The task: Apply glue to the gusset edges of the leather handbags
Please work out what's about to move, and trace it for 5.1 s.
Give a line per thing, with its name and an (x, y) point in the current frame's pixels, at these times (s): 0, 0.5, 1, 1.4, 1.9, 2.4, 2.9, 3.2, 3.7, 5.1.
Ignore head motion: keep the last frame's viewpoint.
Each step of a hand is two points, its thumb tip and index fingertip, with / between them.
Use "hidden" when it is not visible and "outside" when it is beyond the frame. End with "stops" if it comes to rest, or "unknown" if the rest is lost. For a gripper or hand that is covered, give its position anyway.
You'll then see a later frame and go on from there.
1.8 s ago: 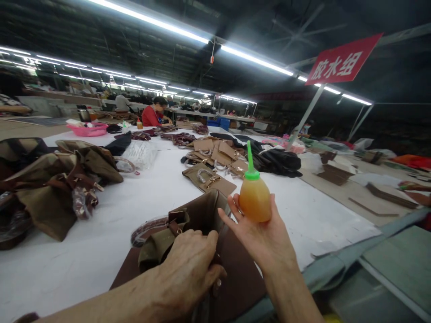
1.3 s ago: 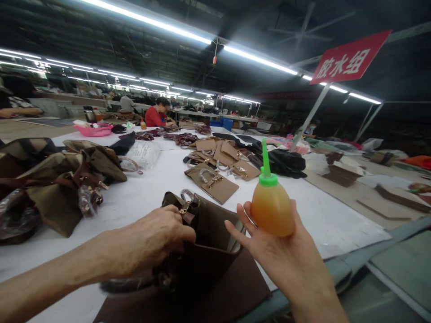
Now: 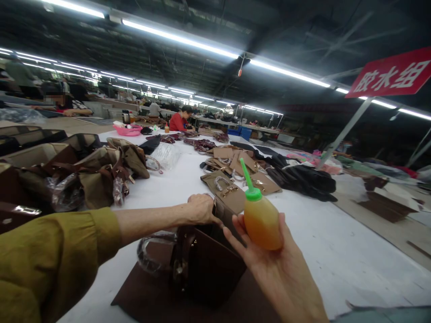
glue bottle with green nozzle: (263, 222) (262, 221) (267, 218) (292, 232) (318, 271) (288, 266) (286, 266) (284, 275) (285, 271) (284, 271)
dark brown leather handbag: (205, 257) (205, 253) (207, 250) (209, 237) (171, 268) (176, 272) stops
left hand: (224, 226)/(210, 211) (210, 221)/(213, 220) (211, 220)/(210, 220) (217, 198)/(210, 194) (210, 237)/(207, 230) (211, 247)/(208, 236) (211, 249)/(211, 240) (212, 248)/(210, 241) (212, 250)/(209, 239) (212, 242)/(213, 233)
right hand: (276, 212)/(258, 207) (277, 209)/(256, 206) (283, 209)/(263, 206) (309, 219)/(285, 214) (323, 271)/(313, 254) (287, 269)/(293, 253) (285, 273)/(291, 252) (283, 284)/(288, 262) (284, 278)/(291, 258) (286, 272)/(289, 261)

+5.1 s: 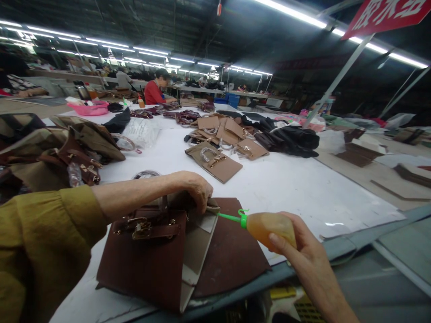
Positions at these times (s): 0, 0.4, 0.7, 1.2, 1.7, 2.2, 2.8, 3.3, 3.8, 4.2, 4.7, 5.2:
glue bottle with green nozzle: (269, 229) (268, 230) (264, 235) (260, 247) (253, 256) (244, 271) (248, 270) (253, 239) (250, 249) (249, 253) (245, 259) (247, 254)
dark brown leather handbag: (156, 249) (157, 252) (157, 251) (159, 250) (158, 251) (158, 250) (158, 246) (168, 227) (168, 237) (163, 235) (161, 238) (161, 239)
left hand: (196, 213)/(195, 205) (206, 212)/(201, 207) (211, 206)/(206, 203) (198, 215)/(196, 210) (199, 217)/(196, 209) (197, 218)/(196, 210) (192, 216)/(194, 207) (189, 221)/(199, 213) (195, 218)/(198, 214) (195, 220)/(195, 213) (194, 220)/(194, 217) (194, 220)/(194, 217)
right hand: (271, 231)/(273, 218) (270, 230)/(271, 221) (266, 235)/(268, 223) (260, 247)/(263, 232) (253, 260)/(256, 242) (243, 274)/(246, 254) (249, 261)/(246, 259) (252, 235)/(253, 230) (250, 245)/(252, 241) (249, 249)/(251, 244) (246, 253)/(247, 249) (247, 249)/(249, 245)

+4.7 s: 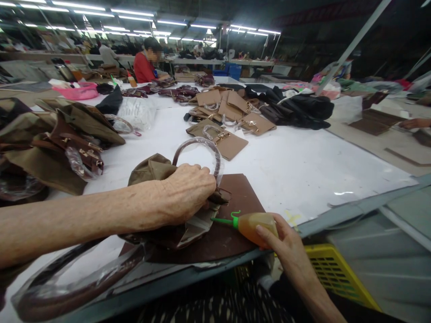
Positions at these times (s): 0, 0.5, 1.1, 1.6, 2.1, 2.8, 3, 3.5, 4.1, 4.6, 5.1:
glue bottle with green nozzle: (257, 228) (258, 224) (254, 236) (252, 241) (255, 240) (252, 254) (251, 261) (248, 269) (251, 271) (249, 278) (249, 282)
dark brown leather handbag: (172, 214) (171, 215) (169, 227) (167, 229) (167, 231) (167, 232) (166, 234) stops
left hand: (203, 195)/(203, 193) (203, 196)/(202, 192) (195, 211)/(200, 203) (195, 214)/(200, 206) (195, 213)/(201, 205) (194, 215)/(200, 207) (193, 215)/(200, 206) (193, 218)/(200, 208) (191, 220)/(199, 210) (190, 224)/(198, 210) (192, 219)/(198, 210)
right hand: (257, 223)/(258, 219) (258, 219)/(260, 216) (254, 232)/(254, 227) (253, 234)/(253, 234) (256, 232)/(253, 233) (253, 245)/(250, 243) (252, 252)/(248, 248) (249, 257)/(246, 255) (252, 261)/(249, 254) (248, 270)/(245, 264) (250, 262)/(239, 264)

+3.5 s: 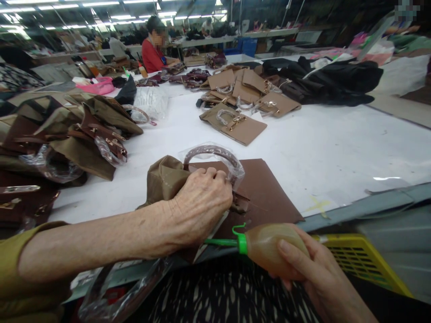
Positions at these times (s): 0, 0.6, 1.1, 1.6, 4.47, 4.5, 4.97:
glue bottle with green nozzle: (274, 249) (277, 251) (275, 258) (275, 261) (285, 262) (284, 258) (281, 236)
dark brown leather handbag: (189, 213) (188, 213) (188, 214) (188, 214) (188, 213) (188, 212) (193, 200)
left hand: (215, 199)/(220, 190) (213, 201)/(219, 192) (212, 205)/(219, 192) (214, 200)/(219, 192) (215, 199)/(219, 192) (215, 199)/(219, 192) (220, 187)/(222, 183)
right hand: (275, 238)/(270, 236) (279, 242)/(273, 236) (276, 250)/(270, 245) (277, 243)/(262, 245) (283, 262)/(285, 246) (283, 262)/(285, 246) (284, 230)/(285, 224)

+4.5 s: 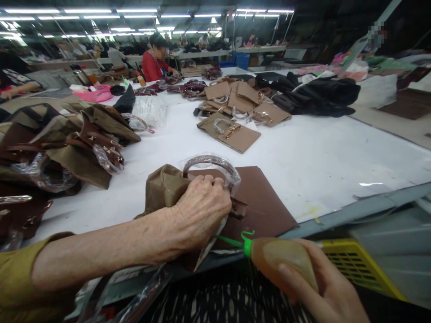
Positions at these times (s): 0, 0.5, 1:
glue bottle with green nozzle: (281, 264) (277, 242) (274, 228)
dark brown leather handbag: (188, 220) (192, 207) (192, 201)
left hand: (213, 206)/(217, 199) (218, 195)/(220, 191) (223, 190)/(220, 184)
right hand: (280, 267)/(282, 252) (280, 236)/(280, 231) (276, 226)/(280, 218)

